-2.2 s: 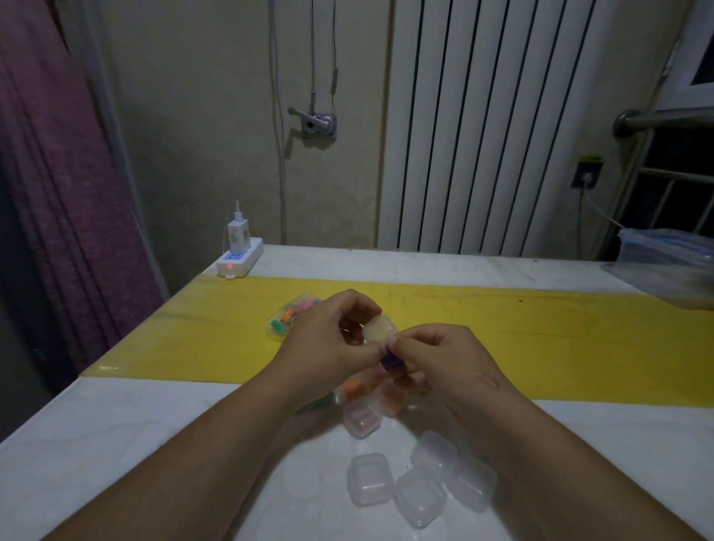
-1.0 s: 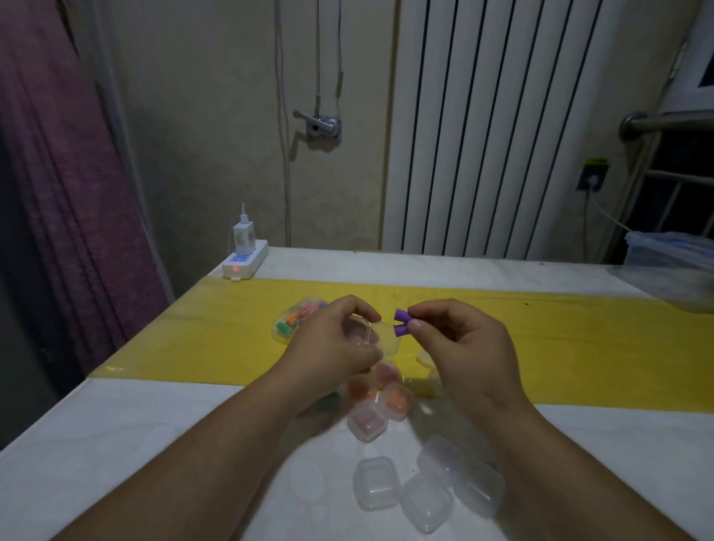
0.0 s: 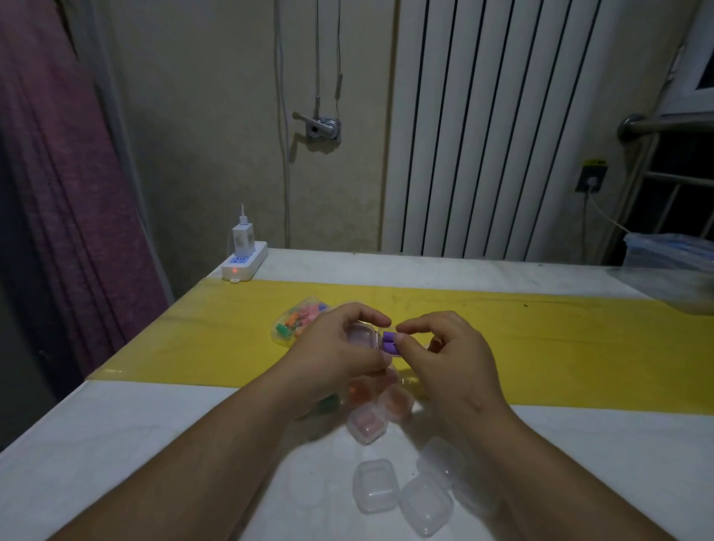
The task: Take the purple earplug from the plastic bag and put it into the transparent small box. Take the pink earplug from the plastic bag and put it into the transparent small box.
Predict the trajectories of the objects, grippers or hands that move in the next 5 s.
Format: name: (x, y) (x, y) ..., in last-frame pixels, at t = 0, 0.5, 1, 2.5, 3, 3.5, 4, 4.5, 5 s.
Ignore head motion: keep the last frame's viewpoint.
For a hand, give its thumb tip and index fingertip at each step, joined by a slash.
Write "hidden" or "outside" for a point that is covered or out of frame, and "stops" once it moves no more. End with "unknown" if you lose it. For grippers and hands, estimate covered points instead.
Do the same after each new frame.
purple earplugs: (389, 342) (404, 337) (395, 333) (401, 392) stops
small transparent box: (374, 338) (390, 331) (394, 333) (401, 392) stops
plastic bag of earplugs: (298, 320) (298, 320) (298, 320) (298, 320) (318, 318) (314, 316) (314, 315) (316, 316) (319, 320)
left hand: (388, 362)/(388, 329) (358, 309)/(379, 312) (381, 340)/(384, 302) (276, 308)/(303, 286) (291, 311)/(304, 288) (301, 330)/(301, 277) stops
right hand: (396, 330)/(394, 328) (408, 331)/(409, 322) (411, 315)/(393, 326) (395, 335)/(384, 329) (358, 322)/(343, 322) (331, 329)/(331, 327) (333, 324)/(323, 327) (331, 330)/(326, 326) (347, 312)/(337, 308)

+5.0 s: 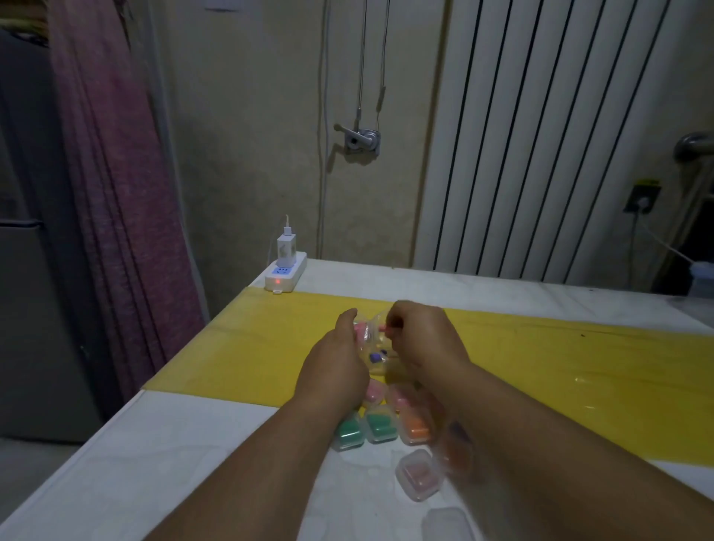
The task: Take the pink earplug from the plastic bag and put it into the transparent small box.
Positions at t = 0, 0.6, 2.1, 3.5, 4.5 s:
pink earplugs: (384, 329) (470, 355) (467, 374) (486, 365) (465, 404)
small transparent box: (447, 525) (447, 525) (447, 525) (454, 419) (447, 374)
left hand: (352, 353)/(351, 298) (462, 363)/(453, 352) (457, 383)/(452, 376) (457, 444)/(476, 417) (459, 400)/(457, 350)
right hand: (397, 334)/(388, 330) (473, 356)/(472, 353) (468, 364)/(475, 365) (488, 357)/(493, 355) (463, 386)/(455, 393)

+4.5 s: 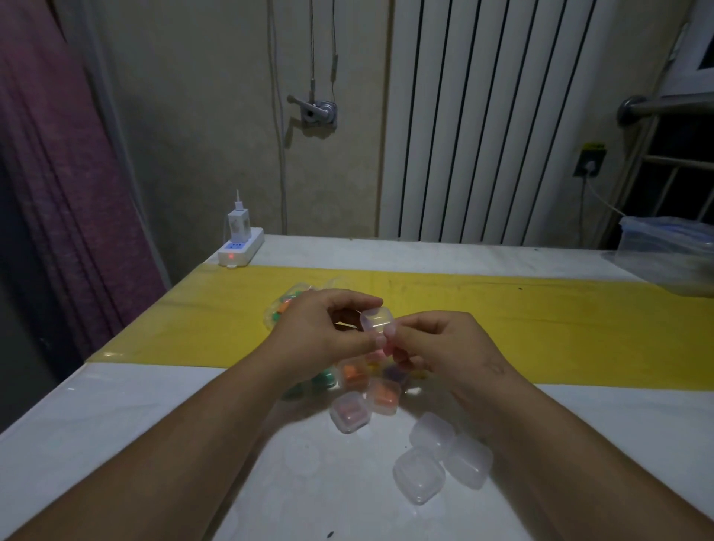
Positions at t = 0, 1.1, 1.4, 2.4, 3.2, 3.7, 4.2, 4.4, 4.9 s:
pink earplugs: (388, 346) (398, 348) (392, 351) (399, 330) (400, 328) (406, 304) (391, 312) (391, 319) (384, 322)
small transparent box: (377, 323) (385, 327) (380, 327) (370, 334) (382, 360) (367, 319) (365, 322) (369, 325) (368, 319)
left hand: (384, 343)/(384, 300) (392, 335)/(396, 303) (386, 332)/(391, 314) (372, 342)/(377, 325) (385, 374)/(406, 323) (371, 325)/(375, 287) (377, 321)/(369, 298) (381, 342)/(382, 310) (381, 335)/(382, 304)
right hand: (387, 330)/(380, 337) (392, 320)/(386, 347) (388, 326)/(379, 345) (397, 321)/(394, 324) (404, 316)/(399, 310) (408, 300)/(408, 297) (390, 306)/(397, 310) (390, 310)/(399, 312) (383, 310)/(398, 311)

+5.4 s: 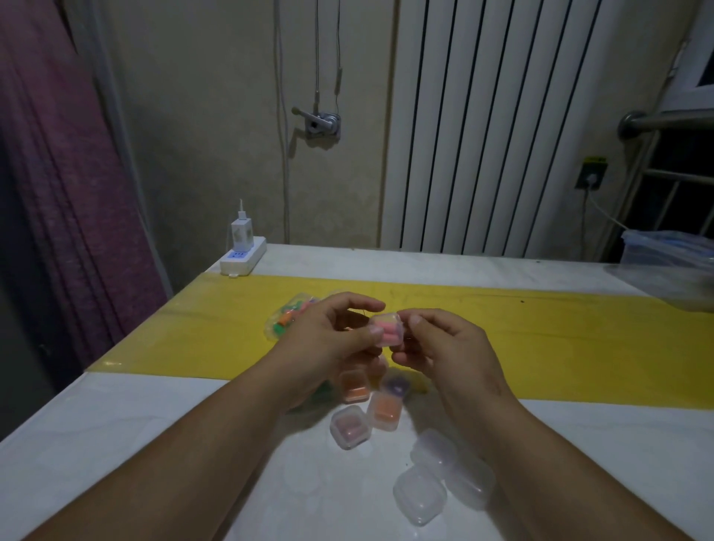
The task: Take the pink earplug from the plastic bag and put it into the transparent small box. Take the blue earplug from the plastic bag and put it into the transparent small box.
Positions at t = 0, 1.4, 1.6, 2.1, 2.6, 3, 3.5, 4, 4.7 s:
plastic bag of earplugs: (290, 316) (290, 316) (290, 316) (309, 305) (286, 306) (267, 291) (292, 294) (301, 298) (307, 305)
pink earplugs: (387, 331) (412, 408) (407, 398) stops
small transparent box: (386, 330) (412, 407) (407, 398) stops
blue earplugs: hidden hidden hidden hidden hidden (301, 289) (314, 280) (319, 282) (312, 286)
left hand: (383, 332)/(384, 310) (338, 299)/(347, 295) (310, 308)/(333, 289) (299, 308)/(311, 277) (289, 323)/(289, 281) (266, 276)/(258, 263) (315, 305)/(317, 281) (311, 309)/(319, 278) (314, 301)/(319, 276)
right hand: (407, 319)/(394, 321) (394, 387)/(403, 382) (394, 347)/(400, 355) (378, 311)/(355, 309) (324, 325)/(315, 329) (306, 318)/(307, 261) (346, 298)/(333, 309) (326, 316)/(324, 304) (357, 303)/(331, 300)

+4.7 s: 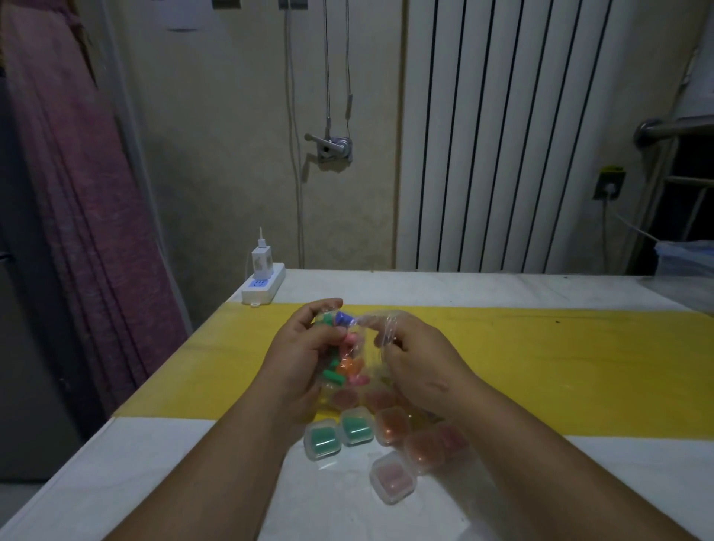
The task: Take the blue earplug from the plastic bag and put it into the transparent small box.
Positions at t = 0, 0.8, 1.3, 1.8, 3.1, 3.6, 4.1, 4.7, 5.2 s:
plastic bag of earplugs: (354, 349) (364, 354) (370, 361) (370, 361) (349, 360) stops
blue earplugs: (345, 319) (359, 320) (371, 327) hidden (445, 347) (451, 361) (438, 364) (438, 373) (438, 371)
left hand: (347, 335)/(349, 307) (357, 333)/(358, 329) (365, 331)/(369, 348) (360, 323)/(357, 347) (423, 343)/(414, 349) (436, 382)/(427, 361) (416, 380)/(412, 362) (428, 395)/(428, 364) (428, 373)/(431, 363)
right hand: (393, 336)/(363, 333) (375, 326)/(361, 323) (366, 328)/(367, 327) (374, 324)/(374, 327) (450, 337)/(444, 340) (455, 360)/(476, 353) (448, 370)/(464, 365) (444, 370)/(446, 364) (440, 367)/(438, 360)

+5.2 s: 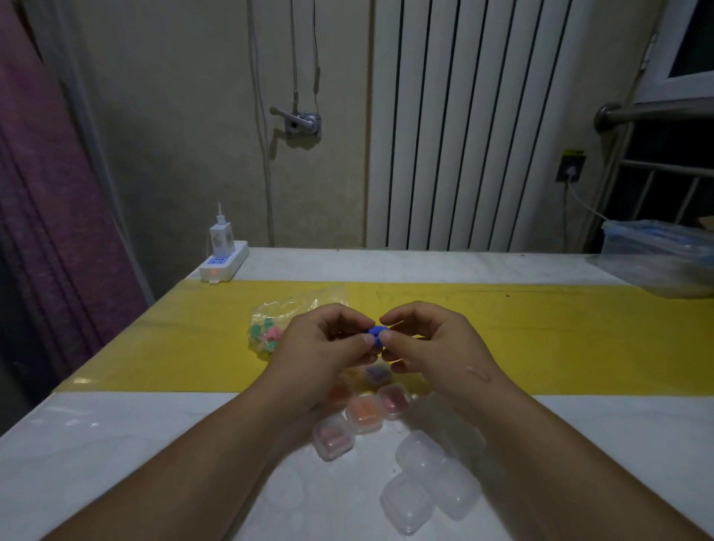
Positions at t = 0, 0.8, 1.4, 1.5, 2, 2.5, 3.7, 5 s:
blue earplugs: (377, 337) (408, 319) (387, 344) (380, 348) (379, 349) (386, 350) (364, 328) (380, 320)
small transparent box: (419, 454) (411, 444) (356, 329) (355, 327) (364, 321) (362, 324) (348, 327) (381, 319)
left hand: (370, 340)/(373, 330) (422, 440)/(431, 417) (346, 325)/(357, 305) (345, 323)/(352, 308) (368, 335)/(367, 290) (347, 308)/(366, 284) (371, 346)/(366, 309) (346, 306)/(347, 296)
right hand: (382, 334)/(379, 327) (417, 319)/(417, 319) (396, 333)/(381, 335) (384, 332)/(374, 340) (378, 327)/(366, 340) (388, 336)/(377, 343) (372, 321)/(366, 315) (389, 312)/(387, 319)

